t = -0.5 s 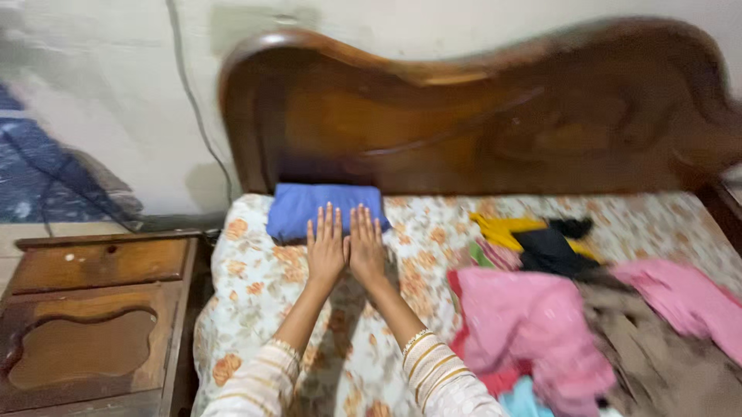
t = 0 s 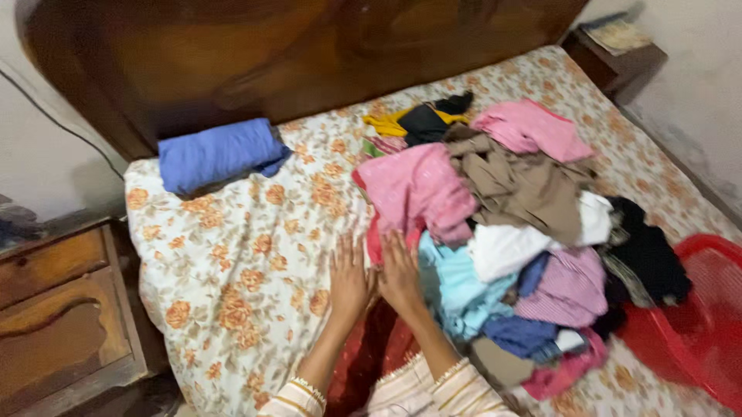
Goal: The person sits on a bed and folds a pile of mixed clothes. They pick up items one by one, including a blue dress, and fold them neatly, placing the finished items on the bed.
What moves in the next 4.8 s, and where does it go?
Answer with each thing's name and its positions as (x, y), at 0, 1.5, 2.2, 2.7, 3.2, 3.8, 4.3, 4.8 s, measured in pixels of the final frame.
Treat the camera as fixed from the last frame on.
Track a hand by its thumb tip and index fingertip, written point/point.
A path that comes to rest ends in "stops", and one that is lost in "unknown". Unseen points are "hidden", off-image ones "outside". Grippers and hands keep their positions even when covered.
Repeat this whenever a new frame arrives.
white garment: (510, 248) (398, 300) (351, 306) (205, 401) (104, 357) (291, 321) (301, 324) (283, 347)
left hand: (373, 267)/(356, 235) (398, 307)/(387, 287) (324, 299)/(329, 273) outside outside (305, 348)/(284, 311) (217, 357)/(209, 337) (229, 382)/(216, 342)
right hand: (380, 268)/(384, 233) (478, 365)/(457, 323) (475, 222)/(479, 215) (505, 188)/(501, 193) (495, 201)/(498, 199) (328, 313)/(328, 295) (362, 263)/(357, 250) (355, 327)/(342, 317)

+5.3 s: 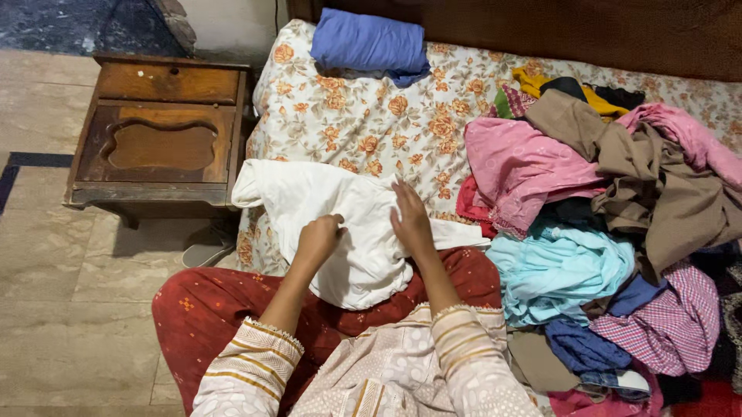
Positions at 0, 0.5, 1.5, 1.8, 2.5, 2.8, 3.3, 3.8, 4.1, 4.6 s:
white garment: (348, 226) (345, 231) (386, 208) (458, 128) (382, 182) (382, 185) (381, 191) (376, 190) (405, 182) (383, 187)
left hand: (344, 229)/(340, 222) (367, 221)/(369, 207) (348, 172)/(343, 153) (390, 114)/(370, 81) (348, 214)/(350, 217) (343, 212)/(344, 210) (328, 204)/(322, 201) (333, 218)/(328, 198) (325, 201)/(313, 179) (302, 192)/(304, 179)
right hand: (394, 210)/(396, 187) (374, 235)/(380, 224) (455, 190)/(455, 175) (546, 168)/(557, 152) (369, 227)/(367, 219) (418, 194)/(423, 184) (440, 205)/(452, 210) (423, 200)/(441, 200) (483, 175)/(485, 179) (461, 185)/(467, 170)

